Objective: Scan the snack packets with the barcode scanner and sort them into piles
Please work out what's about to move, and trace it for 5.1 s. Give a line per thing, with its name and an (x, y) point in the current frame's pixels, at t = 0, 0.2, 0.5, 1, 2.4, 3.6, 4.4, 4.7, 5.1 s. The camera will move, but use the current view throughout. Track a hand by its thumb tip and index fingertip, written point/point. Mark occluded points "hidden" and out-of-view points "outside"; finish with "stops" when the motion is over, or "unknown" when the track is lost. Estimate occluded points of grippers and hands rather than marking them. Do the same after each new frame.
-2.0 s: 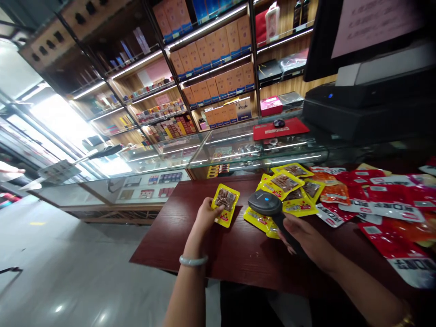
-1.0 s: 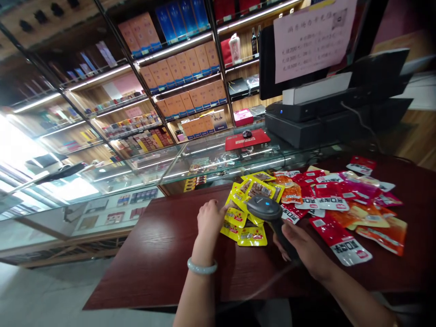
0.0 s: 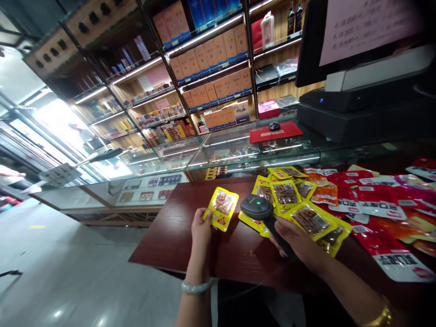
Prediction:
black barcode scanner: (262, 212) (264, 210) (273, 208) (269, 213) (276, 208) (275, 214) (290, 205) (277, 206) (300, 203)
yellow snack packet: (223, 211) (216, 211) (203, 212) (203, 212) (203, 212) hidden hidden hidden hidden
yellow snack packet: (252, 221) (252, 221) (255, 219) (230, 212) (209, 209) stops
yellow snack packet: (264, 192) (264, 192) (264, 192) (264, 192) (242, 191) (213, 193) (214, 189) stops
yellow snack packet: hidden hidden hidden hidden hidden (271, 192) (259, 198) (249, 204) (228, 204)
right hand: (274, 222)/(273, 235) (276, 222)/(275, 235) (285, 220)/(284, 234) (282, 224)/(280, 237) (289, 220)/(286, 236) (289, 226)/(282, 234) (303, 218)/(298, 230) (290, 220)/(287, 232) (314, 217)/(306, 227)

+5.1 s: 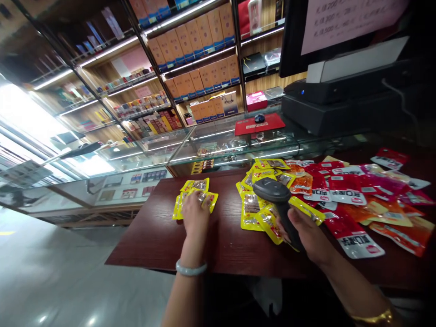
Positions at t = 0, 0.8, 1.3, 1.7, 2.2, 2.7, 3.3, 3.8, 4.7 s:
black barcode scanner: (276, 195) (266, 202) (282, 196) (295, 197) (267, 194) (273, 195) (295, 199) (275, 204) (287, 203)
yellow snack packet: (205, 201) (194, 197) (194, 197) (194, 197) (194, 197) (194, 197) hidden hidden hidden
yellow snack packet: (251, 213) (234, 203) (203, 203) (207, 203) (207, 203) hidden hidden hidden hidden
yellow snack packet: (268, 186) (268, 186) (268, 186) (263, 189) (236, 196) (210, 197) (205, 197) hidden hidden
yellow snack packet: hidden hidden hidden hidden hidden hidden (252, 202) (212, 194) (206, 195)
left hand: (209, 198)/(203, 194) (227, 201)/(223, 201) (224, 192)/(220, 190) (254, 194)/(252, 199) (228, 197)/(225, 205) (220, 197)/(213, 192) (240, 205)/(233, 205) (203, 197)/(196, 197) (254, 192)/(252, 188)
right hand: (287, 209)/(281, 218) (279, 215)/(270, 218) (294, 210)/(286, 218) (307, 210)/(301, 227) (279, 206)/(276, 220) (285, 209)/(281, 221) (310, 214)/(301, 225) (291, 215)/(284, 225) (302, 213)/(294, 223)

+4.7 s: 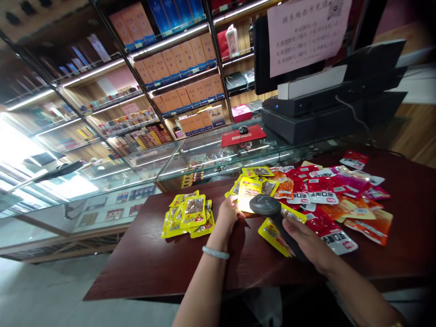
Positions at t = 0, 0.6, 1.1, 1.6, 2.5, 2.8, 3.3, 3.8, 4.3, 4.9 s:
black barcode scanner: (270, 210) (284, 202) (298, 204) (266, 204) (253, 177) (247, 185) (250, 180) (252, 179) (252, 179) (260, 169)
yellow snack packet: (249, 194) (202, 197) (213, 191) (213, 191) hidden hidden hidden hidden hidden hidden
yellow snack packet: (275, 235) (275, 235) (268, 215) (229, 208) (198, 208) stops
yellow snack packet: hidden (243, 187) (243, 187) (243, 187) (240, 190) (231, 185) (198, 189) (204, 193) (204, 193) hidden
yellow snack packet: hidden hidden hidden hidden hidden (237, 196) (237, 196) (238, 192) (228, 189) (212, 192)
left hand: (242, 201)/(240, 198) (226, 207)/(219, 202) (254, 215)/(250, 213) (218, 210)/(213, 212) (230, 188)/(229, 189) (222, 186)/(223, 186) (203, 184)/(198, 181) (237, 197)/(228, 192) (230, 190)/(222, 187) (241, 185)/(236, 190)
right hand: (282, 219)/(278, 229) (298, 213)/(296, 229) (313, 217)/(312, 235) (279, 213)/(280, 228) (262, 176)/(266, 189) (257, 185)/(261, 197) (260, 181)/(262, 192) (261, 179)/(266, 191) (261, 179)/(263, 190) (269, 170)/(270, 181)

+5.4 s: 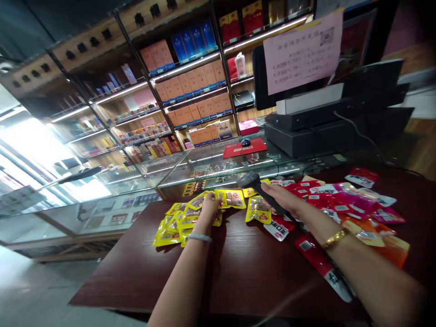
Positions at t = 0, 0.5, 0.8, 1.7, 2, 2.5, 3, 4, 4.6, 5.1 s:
black barcode scanner: (253, 183) (243, 192) (243, 193) (259, 181) (257, 184) (258, 184) (268, 173) (260, 181) (245, 190) (270, 189)
yellow snack packet: (231, 198) (217, 199) (209, 199) (201, 200) (201, 200) hidden hidden hidden hidden hidden
yellow snack packet: (259, 210) (259, 210) (259, 210) (257, 208) (237, 200) (216, 203) (205, 196) hidden hidden hidden
yellow snack packet: (251, 191) (251, 191) (251, 191) (251, 191) (251, 191) (251, 191) (261, 182) (222, 194) (205, 206) (198, 208)
left hand: (221, 197)/(219, 196) (206, 199)/(202, 198) (196, 200)/(193, 198) (252, 208)/(245, 208) (232, 200)/(227, 201) (210, 198)/(205, 198) (256, 189)/(251, 182) (220, 201)/(212, 191) (239, 207)/(233, 200) (248, 209)/(240, 206)
right hand: (260, 182)/(262, 195) (253, 194)/(257, 207) (254, 194)/(259, 208) (267, 180)/(271, 191) (264, 183)/(268, 195) (266, 182)/(266, 193) (277, 171)/(282, 187) (268, 181)/(270, 192) (250, 187)/(259, 199) (278, 190)/(286, 205)

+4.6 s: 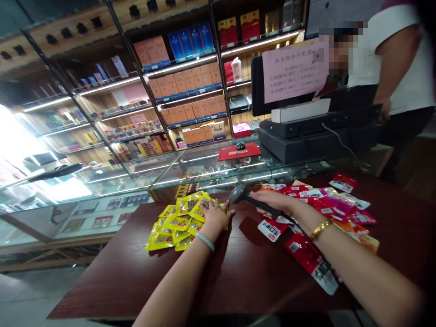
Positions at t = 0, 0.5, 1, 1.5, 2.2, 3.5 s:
black barcode scanner: (243, 194) (267, 194) (292, 181) (278, 179) (270, 183) (273, 182)
orange snack packet: hidden (276, 212) (268, 193) (262, 187) (230, 194) (223, 197)
orange snack packet: hidden hidden hidden (274, 206) (274, 206) (246, 198)
left hand: (234, 210)/(228, 203) (243, 212)/(235, 209) (266, 192)/(255, 193) (253, 185)/(253, 189) (226, 195)/(221, 192) (235, 202)/(231, 203)
right hand: (248, 192)/(255, 203) (275, 195)/(281, 208) (295, 182)/(303, 196) (283, 178)/(290, 192) (280, 184)/(282, 196) (283, 184)/(287, 197)

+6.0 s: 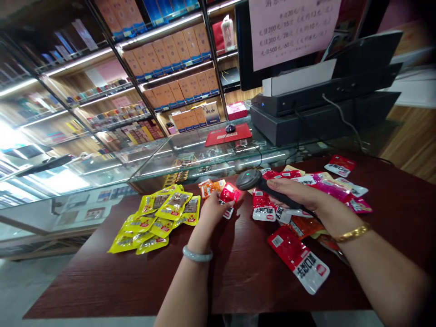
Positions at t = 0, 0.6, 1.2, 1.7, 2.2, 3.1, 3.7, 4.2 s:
black barcode scanner: (254, 181) (257, 176) (255, 176) (257, 172) (260, 173) (259, 176) (259, 178) (251, 188)
red and white snack packet: (230, 198) (208, 202) (208, 202) (208, 202) (208, 202) hidden hidden hidden
red and white snack packet: (263, 206) (264, 203) (233, 191) (217, 204) (223, 202) (223, 202) (223, 202) hidden
orange snack packet: hidden hidden (262, 193) (262, 193) (268, 193) (233, 192) (236, 209) (236, 209)
red and white snack packet: hidden (279, 210) (279, 210) (279, 210) (279, 210) (279, 210) (277, 208) (226, 189)
left hand: (230, 202)/(220, 199) (262, 207)/(249, 202) (236, 197)/(226, 196) (241, 194)/(232, 189) (268, 195)/(253, 186) (229, 197)/(215, 185) (268, 215)/(261, 195) (220, 187)/(220, 184)
right hand: (266, 181)/(267, 193) (268, 177)/(269, 189) (267, 178)/(269, 189) (270, 174)/(273, 187) (272, 174)/(268, 186) (272, 177)/(272, 189) (270, 179)/(273, 191) (265, 189)/(268, 199)

